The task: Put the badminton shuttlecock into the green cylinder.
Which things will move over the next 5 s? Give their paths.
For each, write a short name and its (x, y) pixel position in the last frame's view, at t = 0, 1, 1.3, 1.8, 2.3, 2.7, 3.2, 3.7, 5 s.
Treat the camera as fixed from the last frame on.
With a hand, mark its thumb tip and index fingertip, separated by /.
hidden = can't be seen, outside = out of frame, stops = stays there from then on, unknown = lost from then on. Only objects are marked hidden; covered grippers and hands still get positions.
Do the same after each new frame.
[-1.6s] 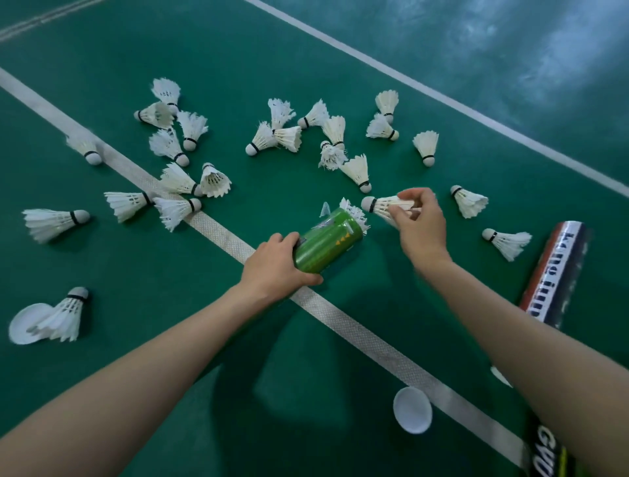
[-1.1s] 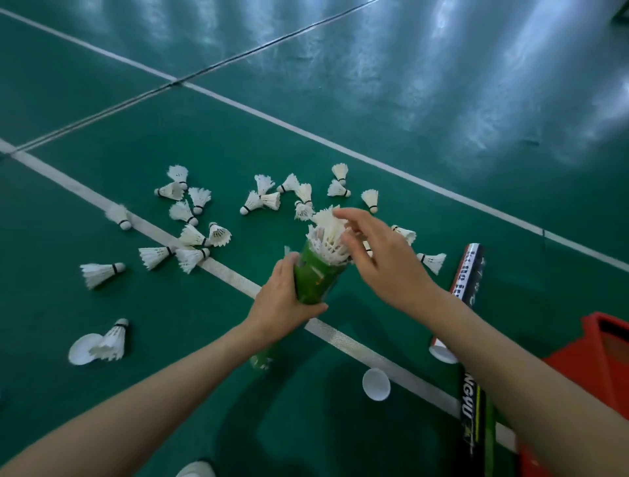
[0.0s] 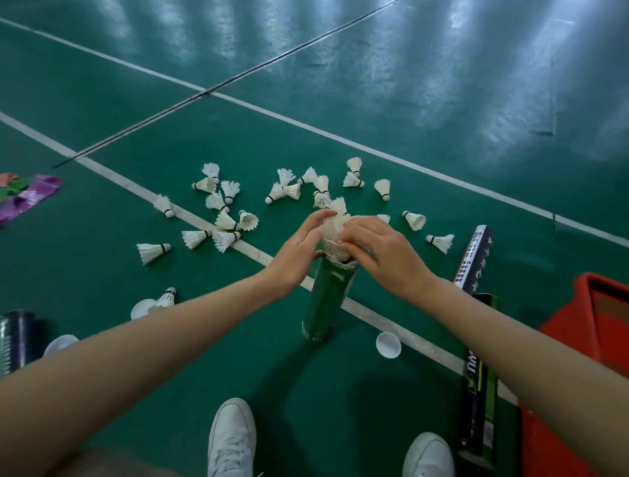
green shuttlecock tube: (328, 293) (333, 290) (334, 292) (338, 292) (345, 287) (368, 268) (377, 259) (365, 279) (346, 324)
white round tube lid: (388, 344) (388, 344) (388, 344) (388, 344) (388, 344) (388, 344) (384, 353) (409, 205) (363, 256)
white feather shuttlecock: (336, 228) (337, 249) (338, 252) (341, 252) (347, 242) (382, 227) (397, 222) (380, 233) hidden
left hand: (323, 231)/(340, 217) (326, 256)/(345, 250) (323, 260)/(340, 251) (330, 260)/(338, 247) (359, 276)/(346, 237) (385, 265)/(368, 232) (397, 259)/(378, 225) (384, 272)/(369, 239) (349, 299)/(364, 262)
right hand: (341, 243)/(341, 242) (347, 257)/(345, 245) (351, 262)/(352, 246) (349, 254)/(354, 244) (369, 245)/(357, 250) (391, 346)/(390, 320) (387, 356)/(384, 339) (402, 210)/(410, 189) (356, 256)/(349, 246)

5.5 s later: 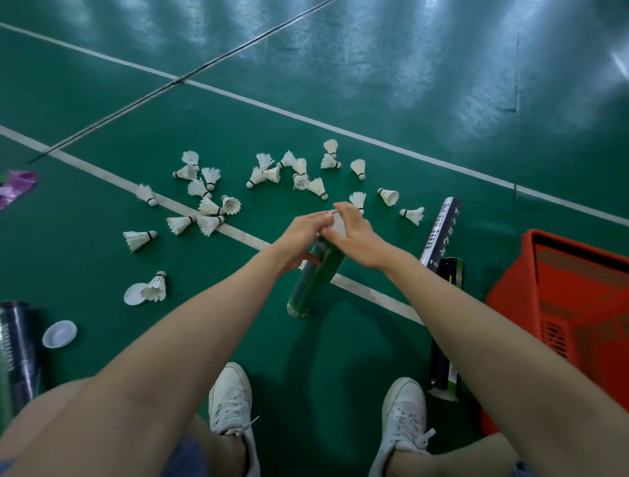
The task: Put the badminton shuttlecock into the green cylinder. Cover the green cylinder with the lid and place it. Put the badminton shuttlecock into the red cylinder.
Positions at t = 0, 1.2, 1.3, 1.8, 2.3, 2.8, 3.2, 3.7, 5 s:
green shuttlecock tube: (317, 268) (384, 292) (384, 300) (382, 312) (378, 308) (405, 318) (435, 322) stops
red, white and black shuttlecock tube: (437, 239) (437, 239) (437, 239) (437, 238) (438, 237) (437, 221) (402, 219) (350, 194) (314, 209)
left hand: (333, 216)/(339, 213) (387, 322)/(377, 295) (386, 333)/(377, 304) (397, 322)/(383, 304) (393, 306)/(384, 296) (405, 300)/(404, 294) (400, 243)/(396, 250) (358, 238)/(341, 221) (320, 222)/(317, 198)
right hand: (322, 229)/(333, 202) (378, 282)/(401, 265) (381, 297)/(403, 274) (424, 275)/(434, 269) (419, 267)/(435, 272) (428, 260)/(431, 260) (397, 267)/(403, 264) (362, 193)/(377, 182) (349, 204)/(359, 199)

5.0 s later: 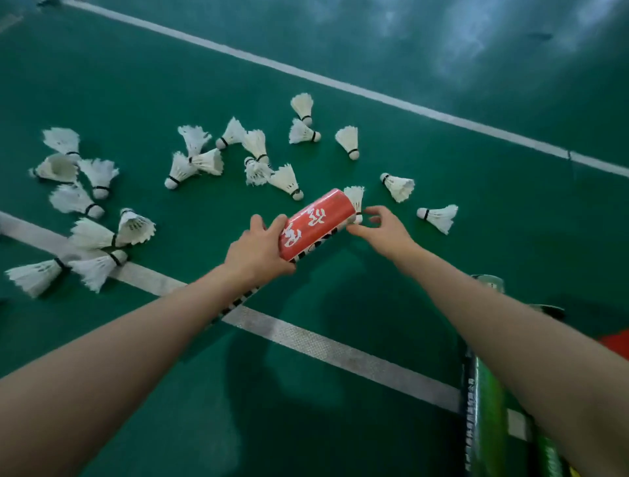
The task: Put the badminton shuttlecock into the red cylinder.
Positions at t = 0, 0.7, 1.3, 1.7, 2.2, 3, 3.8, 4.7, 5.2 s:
red, white and black shuttlecock tube: (280, 251) (338, 227) (277, 226) (291, 224) (286, 236) (272, 205) (280, 233) (249, 239) (196, 258)
white feather shuttlecock: (438, 216) (439, 215) (355, 175) hidden hidden hidden hidden hidden hidden
white feather shuttlecock: (354, 202) (354, 202) (354, 202) (354, 202) (353, 199) (345, 140) hidden hidden hidden
left hand: (295, 265)/(286, 216) (351, 246)/(341, 200) (298, 243)/(289, 191) (304, 243)/(296, 191) (306, 238)/(292, 197) (300, 221)/(288, 170) (317, 236)/(306, 186) (292, 239)/(284, 193) (248, 236)/(229, 210)
right hand: (345, 225)/(361, 210) (428, 226)/(434, 213) (352, 171)/(357, 162) (378, 159)/(360, 166) (352, 211)/(354, 191) (355, 144)/(340, 161) (399, 179)/(393, 178) (334, 150)/(319, 166) (289, 167)/(288, 166)

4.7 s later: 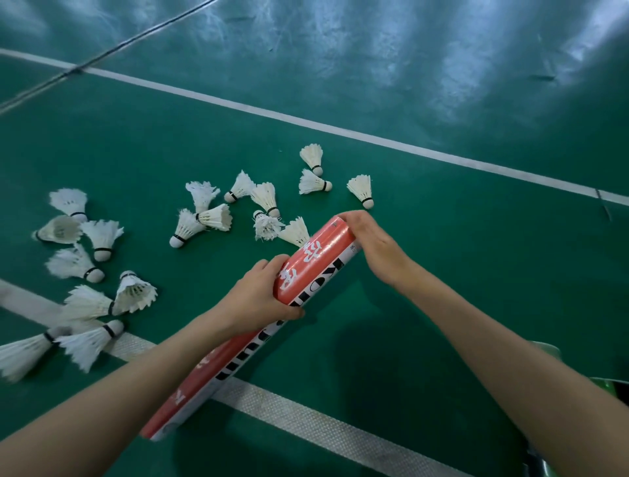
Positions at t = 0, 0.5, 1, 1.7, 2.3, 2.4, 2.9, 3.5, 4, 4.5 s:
red, white and black shuttlecock tube: (258, 320) (202, 342) (193, 343) (230, 338) (230, 298) (227, 302) (172, 337) (201, 336) (259, 312) (233, 307)
white feather shuttlecock: (296, 233) (296, 233) (294, 239) (297, 210) hidden hidden hidden hidden hidden hidden
white feather shuttlecock: (265, 225) (265, 225) (265, 225) (265, 225) (265, 225) (265, 225) (260, 223) (297, 222) (342, 199) hidden
left hand: (306, 309)/(296, 255) (257, 304)/(236, 273) (242, 300)/(224, 277) (281, 307)/(265, 266) (273, 279)/(251, 223) (267, 276)/(243, 227) (223, 287)/(194, 255) (250, 305)/(229, 260) (305, 298)/(289, 237) (292, 280)/(277, 235)
right hand: (352, 211)/(335, 226) (301, 225)/(299, 222) (302, 242)/(294, 227) (311, 205)/(301, 214) (326, 178)/(294, 204) (308, 183)/(285, 198) (251, 223)/(256, 210) (300, 209)/(296, 208) (348, 191)/(332, 200) (326, 194)/(315, 199)

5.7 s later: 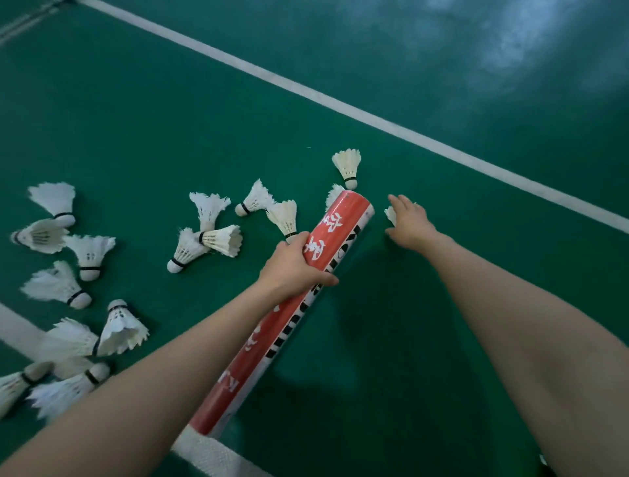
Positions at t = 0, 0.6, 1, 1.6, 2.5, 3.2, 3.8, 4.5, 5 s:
red, white and black shuttlecock tube: (288, 307) (294, 311) (310, 313) (260, 317) (288, 317) (303, 311) (279, 295) (263, 302) (293, 260)
white feather shuttlecock: (393, 213) (412, 185) (410, 198) hidden hidden hidden hidden hidden hidden
white feather shuttlecock: (334, 196) (334, 196) (334, 196) (344, 200) (354, 196) hidden hidden hidden hidden
white feather shuttlecock: (347, 167) (347, 167) (347, 167) (347, 167) (347, 167) (347, 167) (348, 165) (337, 180) (398, 94)
left hand: (339, 279)/(312, 232) (339, 294)/(316, 234) (348, 312)/(327, 237) (305, 292)/(275, 239) (327, 301)/(302, 243) (333, 306)/(309, 242) (316, 259)/(280, 220) (306, 271)/(273, 233) (334, 269)/(300, 201)
right hand: (392, 230)/(394, 197) (435, 193)/(430, 196) (424, 197)/(412, 199) (357, 201)/(352, 198) (363, 192)/(364, 208) (379, 202)/(351, 218) (347, 176)/(355, 150) (342, 172)/(344, 174) (431, 84)/(427, 100)

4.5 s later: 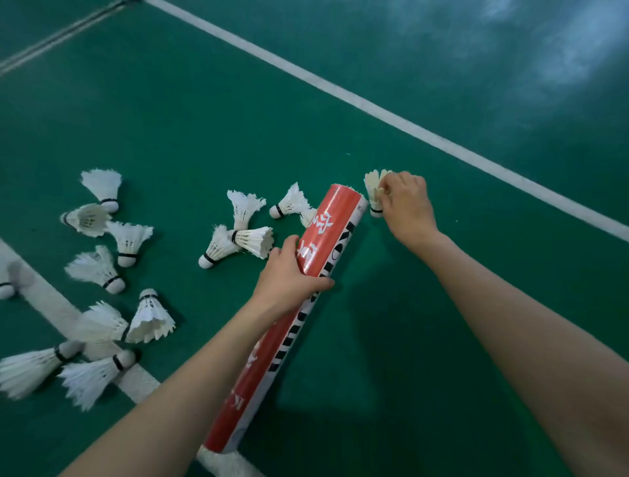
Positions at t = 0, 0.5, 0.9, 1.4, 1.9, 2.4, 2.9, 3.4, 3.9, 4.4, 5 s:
red, white and black shuttlecock tube: (290, 310) (333, 273) (314, 286) (225, 320) (197, 374) (209, 370) (230, 374) (213, 380) (187, 386) (186, 389) (228, 362)
white feather shuttlecock: (376, 191) (486, 99) (417, 113) hidden hidden hidden hidden hidden hidden hidden hidden
white feather shuttlecock: (309, 217) (309, 217) (309, 217) (309, 217) (309, 217) (336, 267) (315, 200) (279, 223) hidden hidden hidden
white feather shuttlecock: (254, 241) (254, 241) (254, 241) (254, 241) (254, 241) (254, 241) (254, 241) (254, 241) (254, 241) (263, 228) (286, 207)
left hand: (338, 282)/(306, 239) (376, 288)/(346, 211) (363, 303)/(339, 227) (286, 306)/(269, 232) (259, 333)/(232, 282) (263, 322)/(232, 279) (284, 334)/(252, 280) (264, 338)/(231, 282) (239, 331)/(208, 297) (239, 335)/(209, 299) (281, 326)/(256, 272)
right hand: (385, 184)/(385, 185) (524, 98)/(517, 116) (458, 102)/(430, 146) (325, 207)/(321, 176) (319, 246)/(323, 207) (322, 241)/(321, 236) (328, 178)/(327, 174) (282, 193)/(278, 218) (261, 205)/(244, 230) (269, 219)/(265, 217) (291, 198)/(282, 191)

